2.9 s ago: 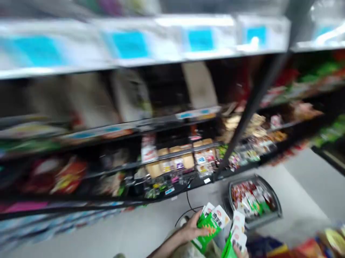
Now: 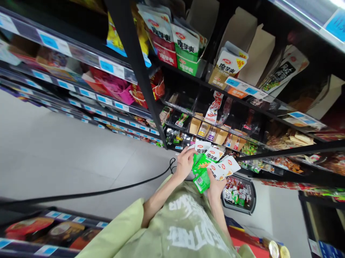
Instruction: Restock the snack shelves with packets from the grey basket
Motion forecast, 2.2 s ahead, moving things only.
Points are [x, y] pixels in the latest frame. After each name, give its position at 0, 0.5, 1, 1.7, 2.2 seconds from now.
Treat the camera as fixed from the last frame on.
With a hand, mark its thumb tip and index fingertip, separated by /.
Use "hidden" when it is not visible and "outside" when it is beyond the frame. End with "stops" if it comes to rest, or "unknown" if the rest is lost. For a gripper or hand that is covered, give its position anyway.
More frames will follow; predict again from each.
bunch of green and white snack packets: [201, 158] [207, 159] [208, 158] [209, 173] [200, 167]
bunch of green and white snack packets: [215, 173] [213, 176] [215, 177] [215, 184] [219, 177]
left hand: [191, 152]/[197, 155] [198, 153]/[203, 153] [196, 154]/[203, 151] [207, 179]/[212, 174] [198, 162]/[197, 159]
right hand: [209, 168]/[215, 167] [209, 170]/[215, 166] [212, 171]/[217, 168] [206, 185]/[212, 173] [218, 173]/[221, 169]

